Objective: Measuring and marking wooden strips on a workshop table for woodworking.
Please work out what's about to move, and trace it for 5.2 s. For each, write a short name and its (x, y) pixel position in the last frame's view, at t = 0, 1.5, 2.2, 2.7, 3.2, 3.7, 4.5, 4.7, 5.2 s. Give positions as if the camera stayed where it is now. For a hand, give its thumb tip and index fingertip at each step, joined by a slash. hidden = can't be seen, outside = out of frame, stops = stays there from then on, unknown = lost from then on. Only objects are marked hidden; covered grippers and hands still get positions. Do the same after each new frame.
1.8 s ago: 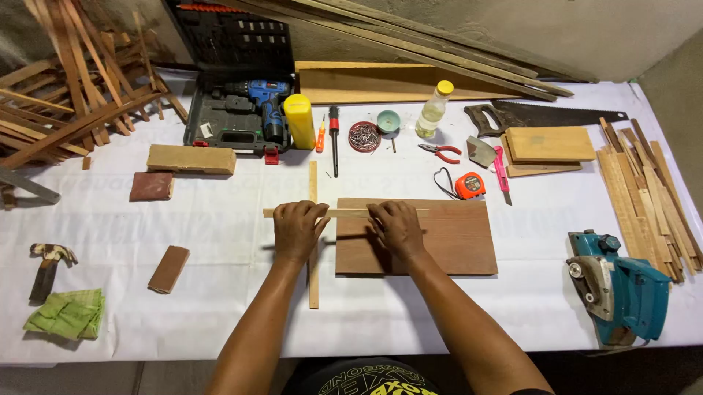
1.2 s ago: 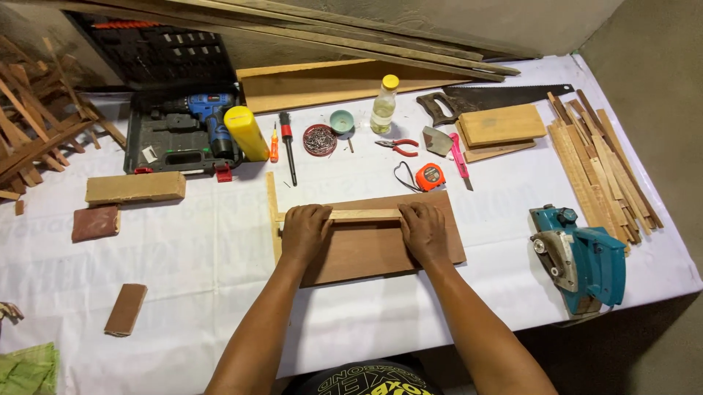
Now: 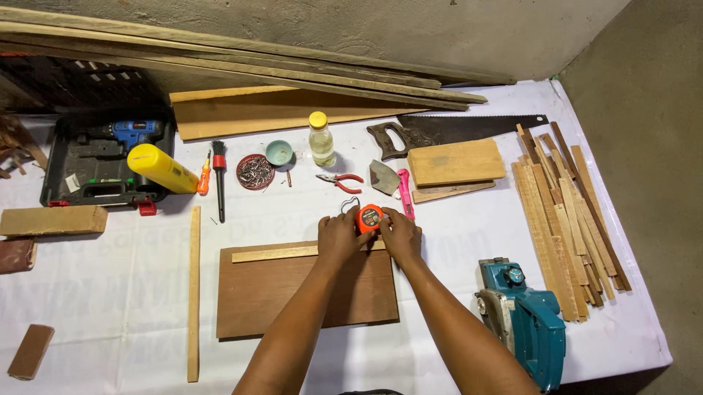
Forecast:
short light wooden strip: (308, 251) (308, 251) (306, 248) (303, 245) (305, 244) (283, 251) stops
orange tape measure: (370, 217) (347, 293) stops
left hand: (372, 234)/(356, 206) (344, 317)/(346, 298) (318, 257)/(317, 244) (317, 248)/(312, 248) (319, 248)/(317, 239) (279, 249)/(273, 233) (159, 208)/(136, 183) (178, 193)/(130, 153) (193, 179)/(169, 152)
right hand: (380, 219)/(384, 210) (358, 283)/(357, 268) (386, 241)/(390, 243) (382, 239)/(387, 232) (384, 238)/(389, 230) (324, 229)/(330, 218) (152, 205)/(154, 184) (158, 186)/(159, 160) (154, 177)/(158, 145)

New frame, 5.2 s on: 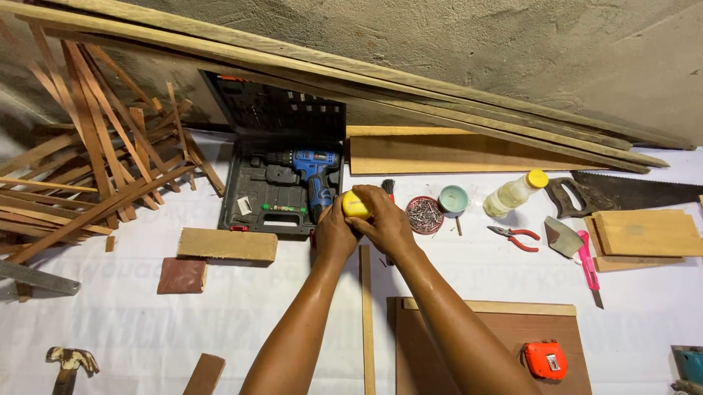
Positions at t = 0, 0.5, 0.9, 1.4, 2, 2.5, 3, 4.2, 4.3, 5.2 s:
tall yellow plastic container: (354, 215) (354, 216) (356, 214) (356, 221) (361, 218) (364, 219) (372, 225) (356, 214) stops
yellow container lid: (355, 203) (356, 203) (394, 201) (400, 250) stops
green pencil: hidden hidden hidden hidden hidden hidden hidden (402, 252) (407, 259) (428, 269)
left hand: (364, 221)/(348, 191) (369, 223)/(351, 193) (375, 228)/(345, 190) (372, 251)/(334, 222) (371, 232)/(353, 197) (373, 234)/(355, 202) (376, 239)/(369, 209) (378, 253)/(379, 240) (382, 260)/(384, 246) (412, 272)/(401, 269)
right hand: (348, 220)/(357, 188) (345, 220)/(353, 192) (383, 204)/(402, 191) (392, 257)/(407, 244) (374, 226)/(363, 206) (374, 233)/(373, 223) (381, 230)/(389, 227) (428, 245)/(425, 240) (430, 256)/(429, 250) (443, 261)/(443, 251)

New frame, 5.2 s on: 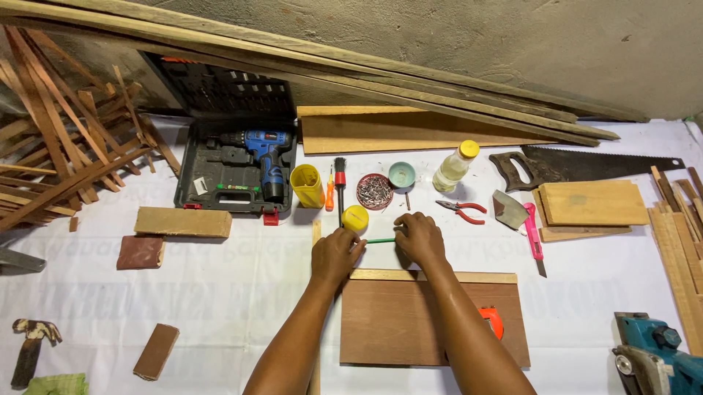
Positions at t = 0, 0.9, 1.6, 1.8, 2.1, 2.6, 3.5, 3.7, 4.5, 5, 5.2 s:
orange tape measure: (492, 323) (492, 323) (492, 323) (492, 323) (492, 323) (492, 323) (492, 323) (492, 323) (483, 324) (489, 301) (483, 294)
yellow container lid: (355, 218) (314, 186) (291, 186) (293, 184) (299, 186) stops
green pencil: (379, 240) (365, 251) (365, 251) (365, 251) (365, 251) (390, 244) (402, 304) (401, 321) stops
left hand: (365, 244)/(355, 242) (318, 208)/(271, 179) (317, 205)/(294, 180) (324, 209)/(289, 181) (321, 226)/(297, 210) (375, 252)/(375, 240) (386, 306)/(386, 302) (384, 319)/(385, 318) (487, 342)/(478, 302) (508, 309)/(488, 293) (505, 303)/(483, 289)
right hand: (397, 233)/(399, 225) (314, 198)/(311, 164) (306, 200)/(290, 167) (308, 201)/(294, 156) (339, 215)/(337, 193) (402, 249)/(401, 237) (421, 300)/(420, 298) (420, 316)/(420, 314) (483, 310)/(476, 295) (499, 295)/(491, 294) (496, 288)/(491, 290)

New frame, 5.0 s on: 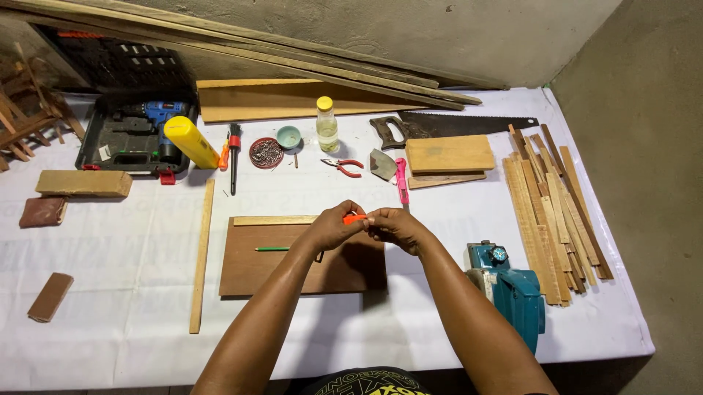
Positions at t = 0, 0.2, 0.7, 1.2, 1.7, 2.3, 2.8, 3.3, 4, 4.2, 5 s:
orange tape measure: (353, 219) (352, 216) (303, 208) (303, 211) (269, 207) (223, 208) (225, 212) (225, 212) (229, 214) (228, 214) (223, 224)
left hand: (368, 225)/(359, 217) (368, 221)/(358, 216) (316, 212)/(309, 206) (316, 216)/(308, 209) (281, 214)/(274, 210) (233, 212)/(235, 213) (238, 212)/(238, 214) (236, 215)/(236, 213) (243, 210)/(235, 212) (243, 212)/(235, 215) (236, 225)/(235, 213)
right hand: (369, 219)/(366, 221) (372, 216)/(370, 220) (385, 208)/(385, 209) (381, 211)/(386, 214) (383, 212)/(388, 215) (389, 210)/(392, 213) stops

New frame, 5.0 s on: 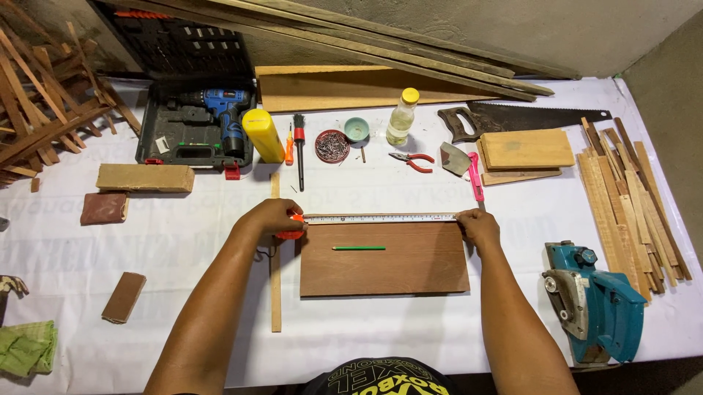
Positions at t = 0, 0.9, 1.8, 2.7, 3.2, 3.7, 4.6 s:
orange tape measure: (292, 227) (298, 228) (276, 225) (292, 215) (297, 220) (300, 232) (323, 224)
left hand: (305, 228)/(299, 215) (312, 226)/(304, 210) (330, 223)/(326, 212) (300, 224)/(295, 207) (308, 222)/(304, 222) (312, 223)/(310, 235) (336, 231)/(330, 229)
right hand: (458, 215)/(458, 218) (458, 215)/(458, 215) (452, 219)/(458, 209) (461, 210)/(460, 218) (466, 214)/(465, 220) (472, 210)/(468, 214) (449, 222)/(449, 233)

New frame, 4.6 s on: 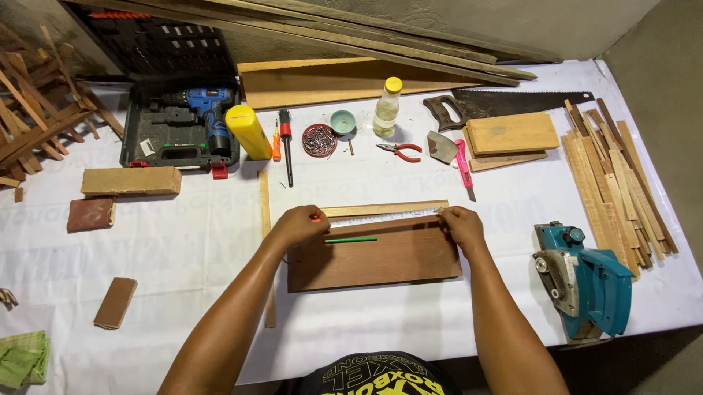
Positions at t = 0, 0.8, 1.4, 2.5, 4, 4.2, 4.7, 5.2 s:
orange tape measure: (314, 218) (386, 220) (394, 236) (375, 240) (386, 202) (381, 208) (387, 204) (389, 206)
green pencil: (351, 239) (351, 239) (351, 239) (351, 239) (462, 189) (457, 193) (462, 192) (466, 194)
left hand: (327, 225)/(322, 224) (397, 225)/(387, 218) (406, 238)/(396, 229) (389, 248)/(379, 229) (400, 204)/(390, 200) (399, 207)/(384, 199) (398, 201)/(387, 198) (395, 203)/(388, 199)
right hand: (439, 210)/(439, 221) (444, 220)/(443, 229) (451, 225)/(450, 226) (387, 238)/(387, 231) (445, 201)/(442, 207) (441, 205)/(441, 210) (447, 200)/(449, 204) (452, 199)/(454, 205)

